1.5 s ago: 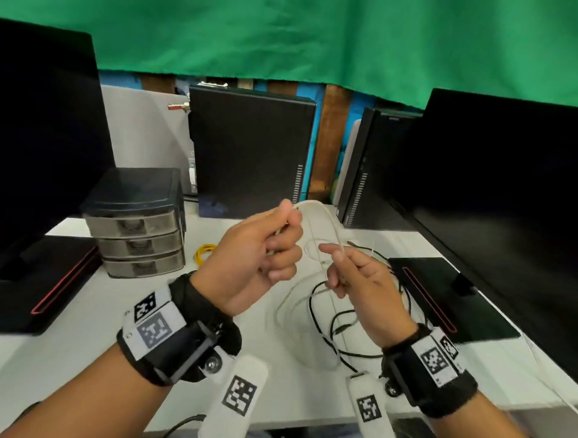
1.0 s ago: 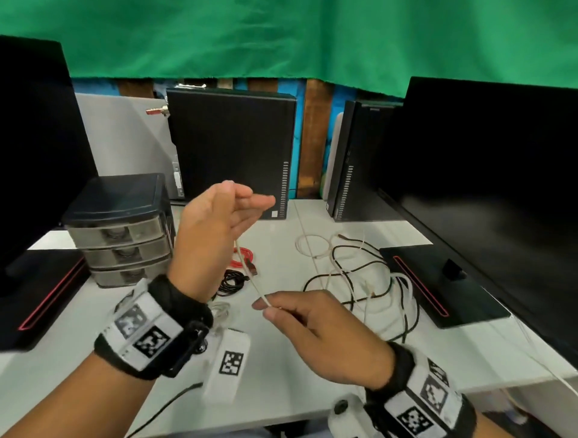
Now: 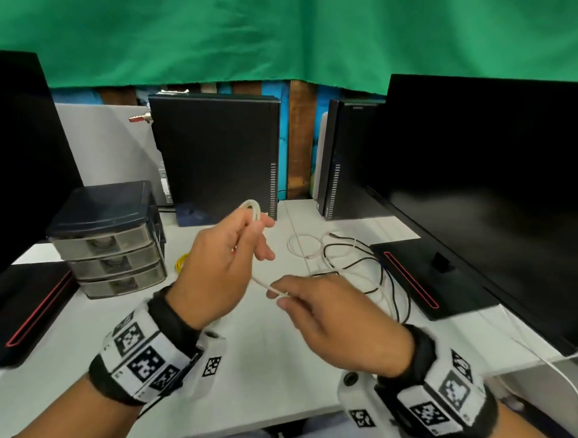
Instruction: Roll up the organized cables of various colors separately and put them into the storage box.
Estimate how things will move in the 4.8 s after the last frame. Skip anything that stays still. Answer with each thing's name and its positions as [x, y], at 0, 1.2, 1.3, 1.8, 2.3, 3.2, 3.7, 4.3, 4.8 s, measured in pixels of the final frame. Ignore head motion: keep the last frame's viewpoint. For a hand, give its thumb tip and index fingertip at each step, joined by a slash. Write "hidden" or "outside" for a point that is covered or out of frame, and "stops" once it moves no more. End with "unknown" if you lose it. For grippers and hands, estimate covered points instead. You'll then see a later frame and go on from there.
beige USB cable: [253, 237] [280, 253] [276, 250] [266, 236] [198, 187] [249, 228] [268, 230] [267, 242] [239, 216]
left hand: [255, 217]/[267, 236] [263, 233]/[261, 264] [248, 223]/[247, 255] [240, 202]/[247, 225] [177, 175]/[189, 182] [251, 231]/[259, 239] [253, 210]/[264, 231] [263, 241]/[267, 272] [215, 199]/[258, 208]
right hand: [279, 296]/[266, 296] [304, 255]/[291, 255] [311, 245]/[297, 244] [254, 326]/[244, 341] [348, 216]/[338, 231] [309, 274]/[311, 300] [301, 266]/[285, 263] [272, 293]/[270, 303] [289, 299]/[273, 283]

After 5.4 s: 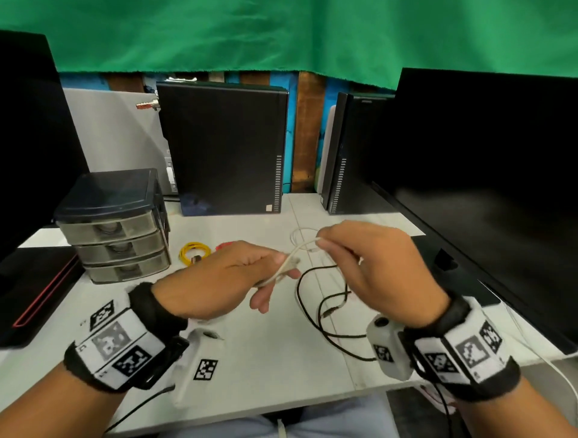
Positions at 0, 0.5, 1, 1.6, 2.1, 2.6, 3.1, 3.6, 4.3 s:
beige USB cable: [289, 262] [275, 226] [273, 226] [279, 283] [310, 227] [296, 244] [298, 255] [302, 258] [298, 265]
left hand: [284, 250]/[297, 289] [265, 205]/[292, 235] [262, 212]/[293, 225] [289, 241]/[280, 279] [260, 215]/[282, 210] [284, 253]/[305, 253] [287, 262]/[295, 250] [297, 261]/[291, 258] [281, 260]/[290, 250]
right hand: [322, 237]/[319, 242] [286, 266]/[276, 280] [271, 286]/[259, 282] [287, 280]/[282, 280] [326, 230]/[316, 233] [309, 241]/[301, 246] [299, 262]/[288, 273] [305, 258]/[306, 278] [299, 255]/[297, 223]

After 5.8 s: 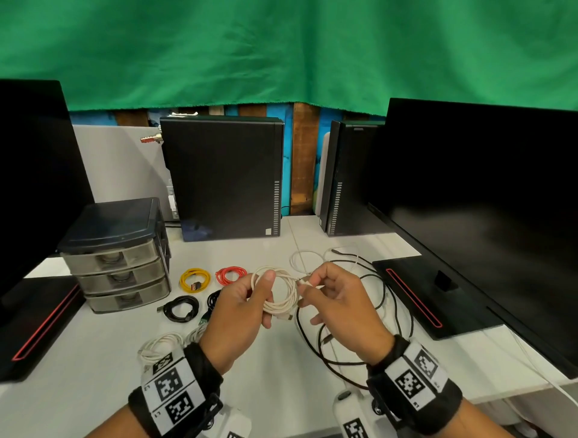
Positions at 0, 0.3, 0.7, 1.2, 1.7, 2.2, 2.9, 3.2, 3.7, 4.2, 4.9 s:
beige USB cable: [276, 292] [271, 288] [266, 316] [249, 332] [245, 329] stops
thin white USB cable: [318, 262] [318, 262] [318, 262] [318, 262] [318, 262] [345, 279] [344, 273] [327, 264] [292, 299] [302, 281] [312, 275]
left hand: [270, 270]/[273, 300] [271, 272]/[278, 286] [276, 301]/[275, 311] [193, 240]/[199, 243] [219, 247]/[223, 252] [313, 265]/[320, 270] [313, 245]/[303, 247] [324, 243]/[326, 271] [299, 233]/[309, 271] [296, 258]/[307, 285] [299, 256]/[311, 288]
right hand: [300, 285]/[310, 289] [284, 286]/[282, 289] [282, 298]/[272, 290] [261, 320]/[269, 319] [298, 295]/[297, 303] [393, 254]/[391, 263] [369, 260]/[367, 268] [340, 256]/[326, 243] [308, 270]/[286, 276] [312, 282]/[299, 299] [330, 271]/[315, 284]

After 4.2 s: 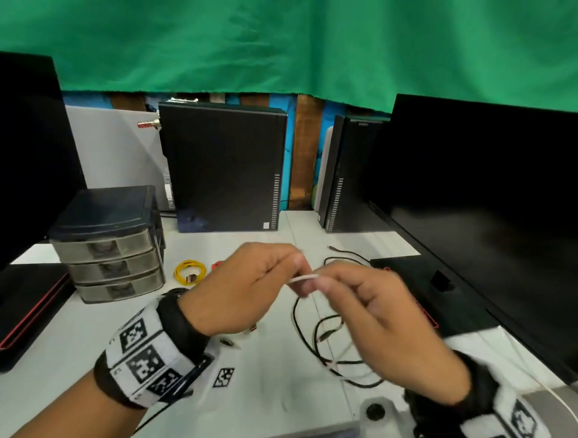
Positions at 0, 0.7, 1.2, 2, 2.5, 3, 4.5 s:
thin white USB cable: [305, 278] [317, 272] [272, 241] [293, 268] [268, 229] [307, 283] [305, 248]
left hand: [299, 254]/[309, 282] [303, 252]/[314, 286] [267, 206]/[299, 219] [290, 234]/[303, 267] [260, 210]/[290, 216] [301, 275]/[303, 315] [311, 252]/[325, 278]
right hand: [317, 280]/[303, 296] [336, 269]/[321, 283] [279, 323]/[265, 336] [331, 288]/[326, 306] [277, 315]/[268, 331] [375, 236]/[361, 247] [286, 303]/[290, 337]

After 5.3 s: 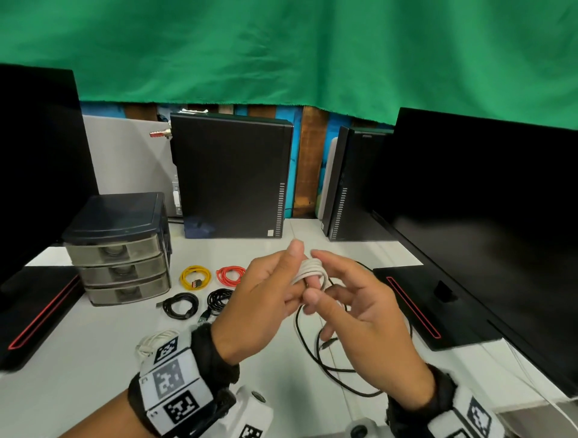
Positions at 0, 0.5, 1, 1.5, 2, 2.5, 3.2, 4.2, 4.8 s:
thin white USB cable: [310, 273] [310, 277] [314, 275] [326, 273] [325, 277] [316, 292] [313, 294] [314, 296] [307, 301]
left hand: [297, 245]/[318, 284] [298, 243]/[314, 292] [289, 247]/[305, 252] [307, 273]/[320, 264] [304, 272]/[305, 257] [321, 291]/[334, 278] [297, 259]/[305, 265] [311, 283]/[311, 295] [288, 263]/[282, 249]
right hand: [307, 297]/[308, 260] [322, 287]/[313, 290] [332, 277]/[320, 278] [340, 270]/[327, 270] [335, 275]/[325, 279] [325, 286]/[316, 291] [319, 285]/[321, 304] [320, 285]/[322, 301] [315, 294]/[329, 294]

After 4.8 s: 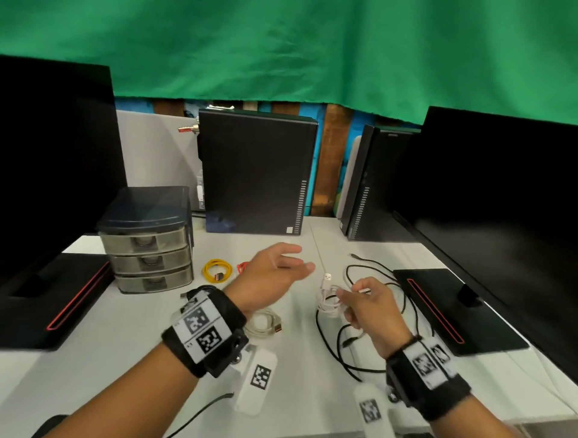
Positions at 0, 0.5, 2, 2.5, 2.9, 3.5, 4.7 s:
thin white USB cable: [330, 299] [294, 276] [274, 267] [274, 267] [274, 267] [274, 267] [304, 240]
long black cable: [359, 325] [359, 325] [374, 325] [378, 304] [356, 288] [331, 288] [352, 296]
left hand: [314, 260]/[307, 246] [284, 240]/[288, 237] [353, 330]/[347, 327] [359, 158]/[362, 170] [258, 150]/[272, 153] [251, 202]/[266, 205] [307, 214]/[309, 214]
right hand: [338, 292]/[352, 293] [299, 269]/[308, 273] [429, 262]/[422, 268] [405, 264]/[399, 268] [331, 358]/[333, 335] [355, 257]/[348, 244] [361, 271]/[360, 276]

